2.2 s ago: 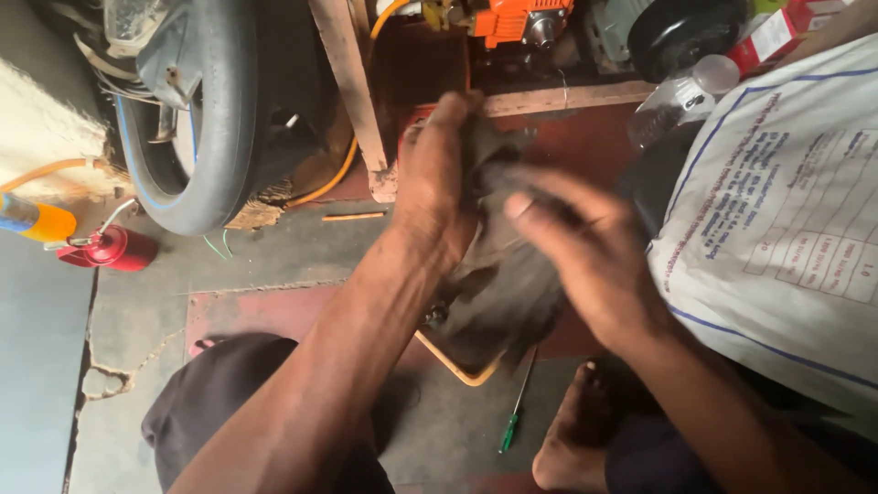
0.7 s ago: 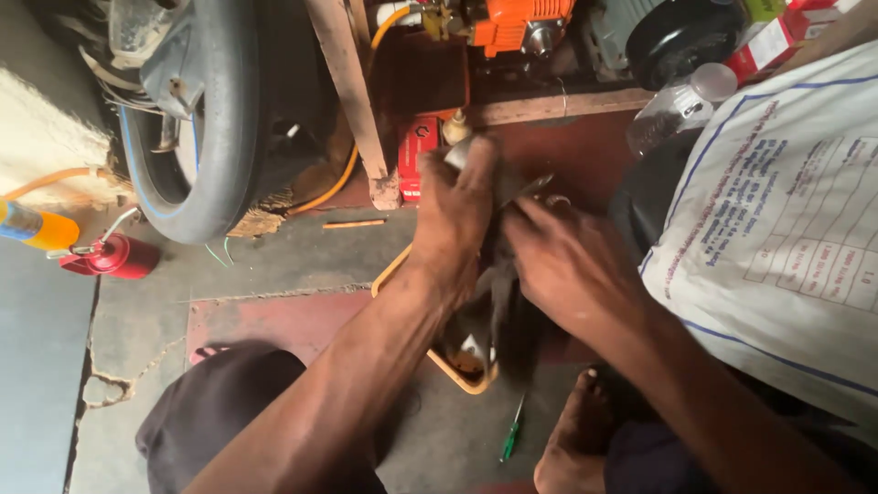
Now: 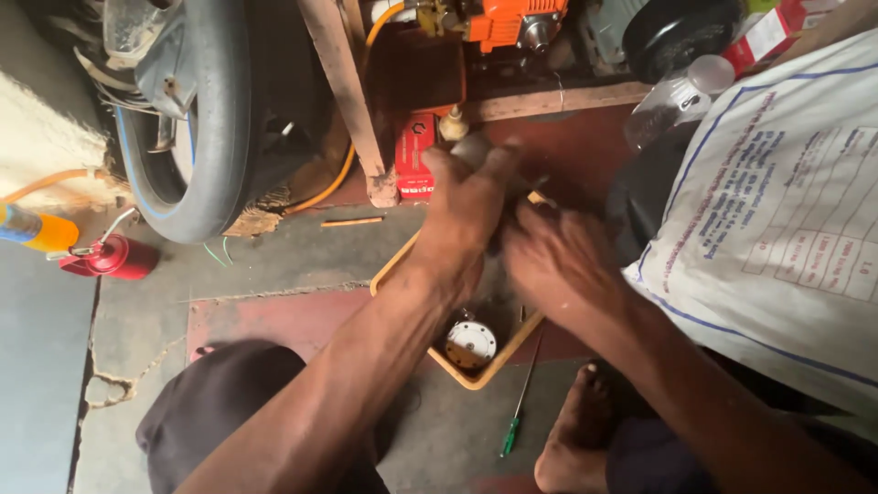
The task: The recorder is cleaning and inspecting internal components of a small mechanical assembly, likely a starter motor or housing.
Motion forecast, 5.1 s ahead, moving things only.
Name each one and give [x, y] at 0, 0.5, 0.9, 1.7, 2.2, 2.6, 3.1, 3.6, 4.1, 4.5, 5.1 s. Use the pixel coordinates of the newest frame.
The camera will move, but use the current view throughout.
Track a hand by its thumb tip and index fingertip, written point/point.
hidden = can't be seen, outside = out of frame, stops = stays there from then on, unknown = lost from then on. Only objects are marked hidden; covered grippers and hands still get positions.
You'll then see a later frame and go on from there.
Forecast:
grey metal flanged motor housing: [490, 165] [471, 152] [470, 156] [475, 135] [480, 123] [472, 125] [476, 136] [477, 135] [476, 147] [470, 126] [486, 133]
dirty grey cloth rag: [502, 240] [481, 239] [482, 296] [489, 285] [500, 277] [550, 172] [512, 250] [569, 203] [483, 228] [496, 281] [495, 271]
left hand: [502, 141]/[481, 149] [470, 125]/[466, 134] [467, 119]/[467, 140] [471, 94]/[476, 116] [456, 87]/[469, 87] [427, 91]/[474, 101] [433, 97]/[477, 111] [423, 91]/[473, 106] [429, 112]/[468, 123] [439, 92]/[490, 116] [506, 99]/[519, 118]
right hand: [520, 249]/[518, 234] [509, 242]/[494, 222] [499, 252]/[494, 223] [487, 244]/[479, 181] [494, 214]/[489, 166] [527, 184]/[567, 129] [501, 186]/[516, 168] [612, 133]/[631, 142] [478, 263]/[483, 176] [484, 261]/[477, 159] [482, 252]/[482, 194]

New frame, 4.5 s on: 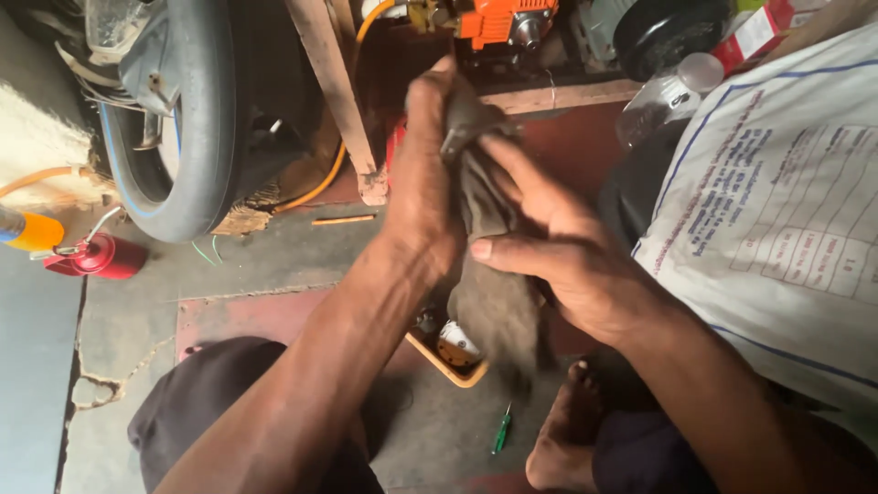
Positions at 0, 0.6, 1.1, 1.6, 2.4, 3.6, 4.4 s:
grey metal flanged motor housing: [469, 115] [485, 122] [501, 141] [482, 132] [482, 132] [477, 111] [472, 98]
dirty grey cloth rag: [494, 274] [494, 265] [496, 231] [487, 245] [481, 280] [488, 256] [487, 255]
left hand: [438, 79]/[490, 105] [507, 85]/[520, 107] [503, 107]/[512, 112] [507, 99]/[505, 115] [482, 88]/[492, 103] [475, 60]/[493, 71] [440, 76]/[488, 89]
right hand: [481, 254]/[476, 149] [480, 245]/[481, 186] [493, 243]/[500, 169] [486, 232]/[491, 169] [486, 247]/[489, 170] [483, 236]/[490, 127] [491, 229]/[490, 133]

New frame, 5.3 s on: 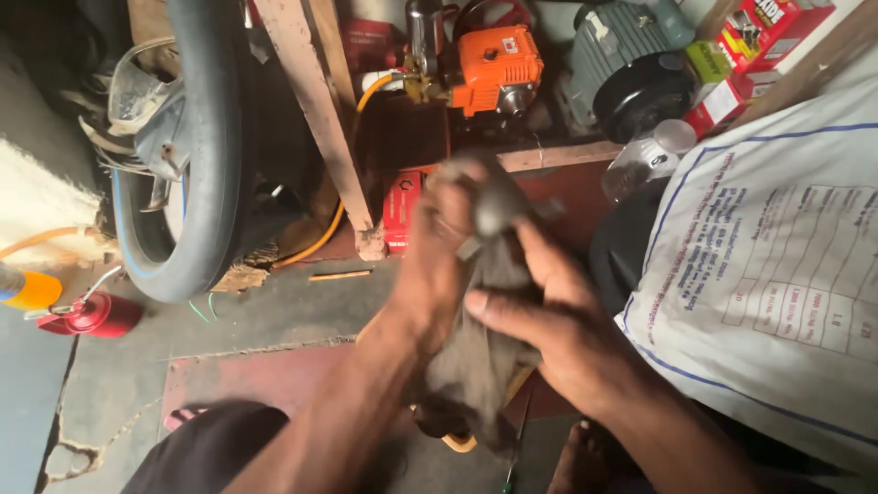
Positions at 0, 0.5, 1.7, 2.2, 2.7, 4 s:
grey metal flanged motor housing: [487, 198] [491, 213] [461, 197] [467, 209] [457, 194] [455, 188]
dirty grey cloth rag: [477, 336] [482, 326] [590, 253] [508, 337] [486, 241] [428, 360]
left hand: [446, 170]/[482, 171] [463, 188]/[477, 181] [419, 146]/[505, 181] [421, 157]/[492, 186] [417, 171]/[441, 177] [431, 158]/[434, 169]
right hand: [483, 302]/[487, 215] [477, 299]/[490, 221] [635, 204]/[659, 192] [567, 237]/[574, 194] [489, 284]/[474, 222] [476, 301]/[469, 225]

